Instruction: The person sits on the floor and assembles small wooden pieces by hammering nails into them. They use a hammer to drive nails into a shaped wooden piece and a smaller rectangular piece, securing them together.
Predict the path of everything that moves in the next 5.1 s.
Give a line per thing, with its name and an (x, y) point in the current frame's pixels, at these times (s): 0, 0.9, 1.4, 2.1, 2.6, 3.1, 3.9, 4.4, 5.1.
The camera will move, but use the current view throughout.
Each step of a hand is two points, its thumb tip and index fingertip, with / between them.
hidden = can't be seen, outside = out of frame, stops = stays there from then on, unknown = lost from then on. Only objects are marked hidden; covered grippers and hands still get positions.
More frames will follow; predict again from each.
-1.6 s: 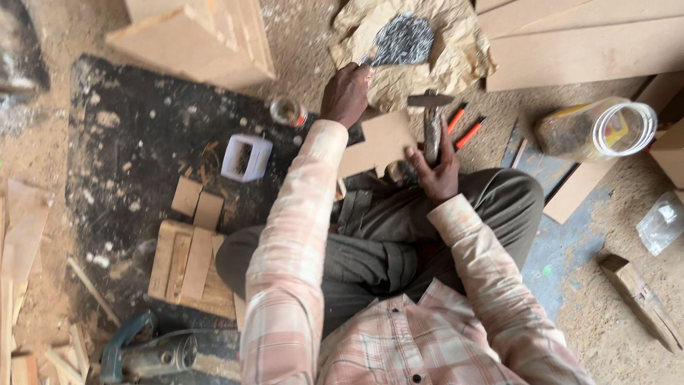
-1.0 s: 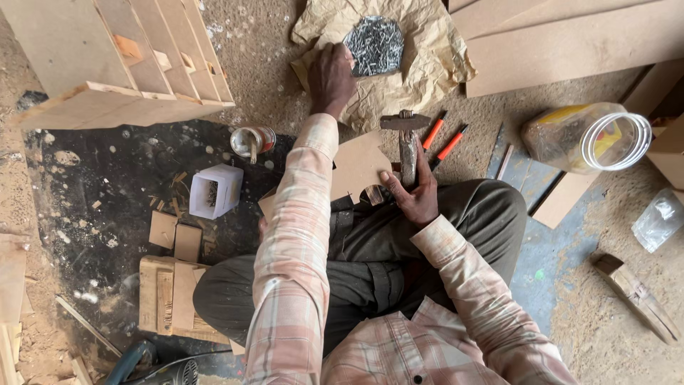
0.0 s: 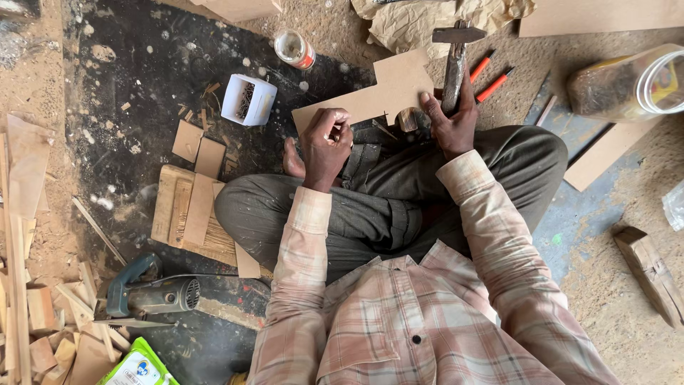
hammer with a worn wooden handle: (454, 64) (451, 67) (450, 69) (445, 71) (446, 69) (395, 129) (350, 153) (350, 149) (354, 149)
shaped wooden assembly with blocks: (369, 98) (366, 101) (367, 103) (359, 105) (360, 104) (345, 117) (336, 120) stops
small metal nail: (346, 120) (355, 121) (357, 123) (349, 123) (353, 124) (341, 134) (333, 136) stops
left hand: (346, 123)/(345, 117) (346, 124)/(336, 106) (349, 124)/(341, 116) (343, 126)/(334, 117) (345, 125)/(337, 118) (335, 135)/(329, 131) (328, 139)/(318, 130) stops
right hand: (425, 97)/(461, 63) (422, 98)/(456, 65) (421, 102)/(453, 69) (416, 102)/(448, 68) (417, 102)/(448, 69) (402, 153)/(421, 115) (363, 176)/(361, 143) (363, 175)/(362, 143) (365, 173)/(368, 141)

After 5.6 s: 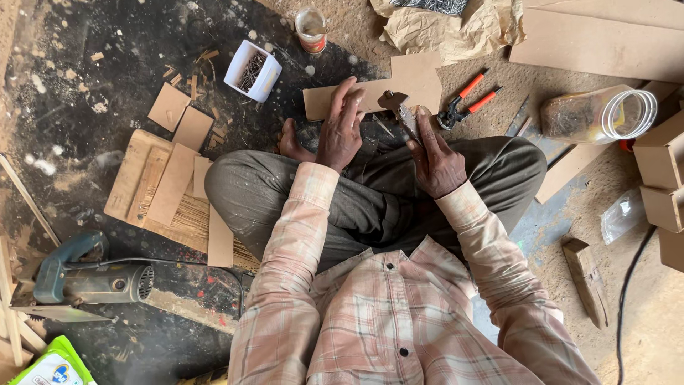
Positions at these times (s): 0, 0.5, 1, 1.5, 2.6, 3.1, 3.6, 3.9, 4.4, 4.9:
hammer with a worn wooden handle: (404, 114) (401, 115) (396, 118) (394, 115) (470, 103) (449, 94) (449, 92) (450, 90) (461, 71) (477, 32)
shaped wooden assembly with blocks: (376, 92) (375, 89) (374, 92) (373, 92) (379, 106) (382, 109) (380, 107) (382, 105) (403, 80) (438, 39)
left hand: (357, 116)/(361, 92) (354, 111)/(362, 102) (351, 113)/(356, 108) (352, 110)/(353, 106) (349, 125)/(358, 110) (356, 131)/(363, 111) (356, 130)/(363, 112) (357, 129)/(366, 110) (406, 51)/(407, 35) outside
right hand: (410, 144)/(423, 110) (408, 143)/(421, 110) (403, 147)/(412, 114) (406, 142)/(415, 110) (444, 126)/(476, 103) (431, 127)/(455, 90) (431, 125)/(453, 92) (433, 122)/(455, 92) (447, 103)/(468, 72) (468, 57)/(480, 35)

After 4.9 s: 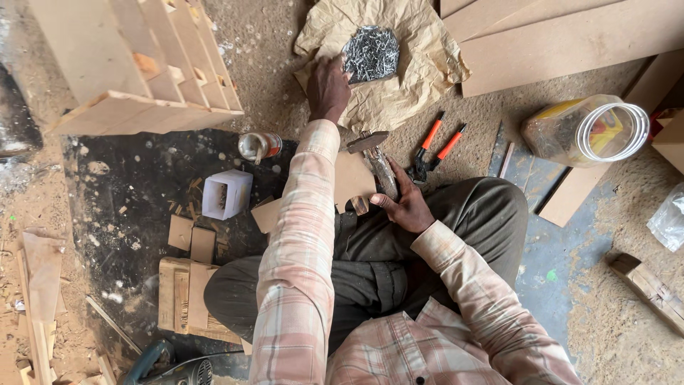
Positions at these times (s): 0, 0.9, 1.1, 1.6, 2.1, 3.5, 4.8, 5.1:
hammer with a worn wooden handle: (379, 164) (384, 166) (383, 175) (378, 200) (379, 196) (379, 164) (379, 185) (376, 198)
shaped wooden assembly with blocks: (341, 185) (340, 186) (340, 197) (316, 230) (319, 219) (342, 184) (332, 209) (314, 227)
small metal nail: hidden hidden hidden hidden hidden hidden (326, 185) (345, 231)
left hand: (347, 70)/(344, 48) (351, 76)/(351, 71) (330, 163)/(331, 154) (337, 240)/(338, 237) (337, 233)/(335, 226) (343, 77)/(340, 71) (324, 188)/(315, 178) (339, 233)/(329, 221)
right hand: (372, 198)/(389, 157) (377, 196)/(392, 158) (376, 211)/(394, 169) (369, 236)/(387, 193) (369, 233)/(387, 188) (372, 198)/(387, 159) (369, 221)/(386, 179) (366, 232)/(384, 191)

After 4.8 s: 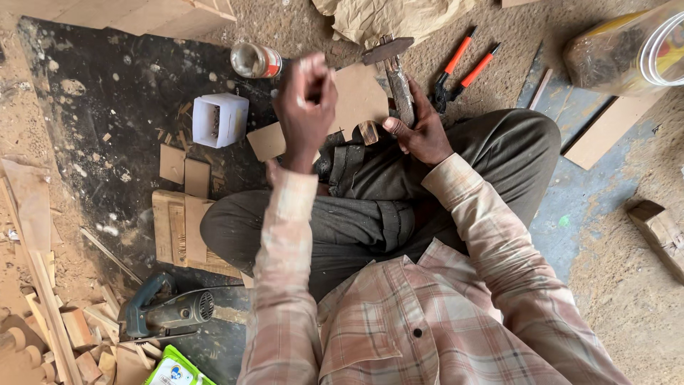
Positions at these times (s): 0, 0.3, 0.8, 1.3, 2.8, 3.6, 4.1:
hammer with a worn wooden handle: (398, 79) (393, 95) (395, 100) (396, 100) (392, 100) (397, 128) (360, 169)
shaped wooden assembly with blocks: (338, 109) (316, 130) (319, 135) (319, 134) (312, 137) (300, 144) (292, 149)
small metal nail: (332, 72) (353, 134) (361, 137) (362, 137) (358, 139) (350, 145) (343, 149)
left hand: (329, 78)/(319, 60) (346, 137)/(335, 119) (355, 136)/(344, 130) (356, 136)/(346, 131) (351, 138)/(340, 132) (341, 145)/(334, 139) (336, 150)/(326, 145)
right hand: (383, 123)/(406, 75) (379, 137)/(402, 89) (381, 142)/(403, 92) (382, 142)/(404, 93) (378, 142)/(400, 95) (395, 157)/(423, 121) (380, 200)/(376, 164)

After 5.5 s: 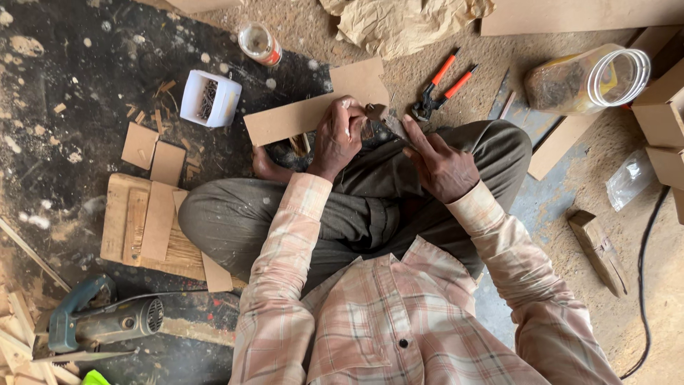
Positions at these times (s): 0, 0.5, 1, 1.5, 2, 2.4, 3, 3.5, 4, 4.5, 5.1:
hammer with a worn wooden handle: (392, 123) (400, 79) (401, 80) (392, 89) (393, 89) (389, 86) (407, 105) (392, 123) (382, 129) (396, 127) (401, 126)
left hand: (359, 115)/(354, 104) (354, 115)/(355, 99) (373, 115)/(358, 95) (369, 121)/(357, 99) (367, 113)/(331, 90) (363, 108)/(327, 98) stops
right hand: (407, 154)/(410, 115) (385, 120)/(414, 67) (389, 120)/(417, 71) (384, 129)/(410, 77) (385, 131)/(408, 78) (382, 128)/(405, 76) (405, 130)/(427, 92) (400, 156)/(404, 122) (398, 159)/(398, 127) (400, 157)/(407, 125) (404, 156)/(412, 126)

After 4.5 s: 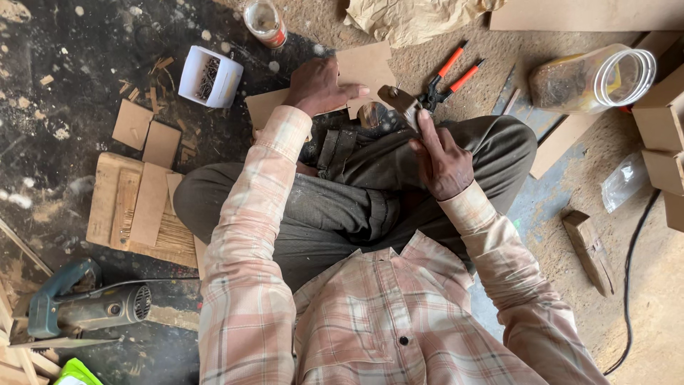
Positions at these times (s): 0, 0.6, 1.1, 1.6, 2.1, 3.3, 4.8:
hammer with a worn wooden handle: (409, 110) (415, 109) (399, 107) (398, 114) (474, 159) (432, 281) (430, 294)
shaped wooden assembly with blocks: (325, 91) (325, 91) (326, 91) (327, 93) (357, 166) (378, 305) (341, 311)
left hand: (369, 92)/(332, 80) (368, 94)/(331, 80) (372, 89)/(341, 67) (373, 86)/(340, 62) (334, 149)/(343, 138) (351, 371)/(355, 339) (381, 316)/(366, 306)
right hand: (410, 142)/(422, 107) (415, 141)/(427, 108) (412, 141)/(417, 107) (415, 145)/(422, 107) (444, 193)/(449, 169) (416, 289)/(411, 278) (394, 347)/(415, 293)

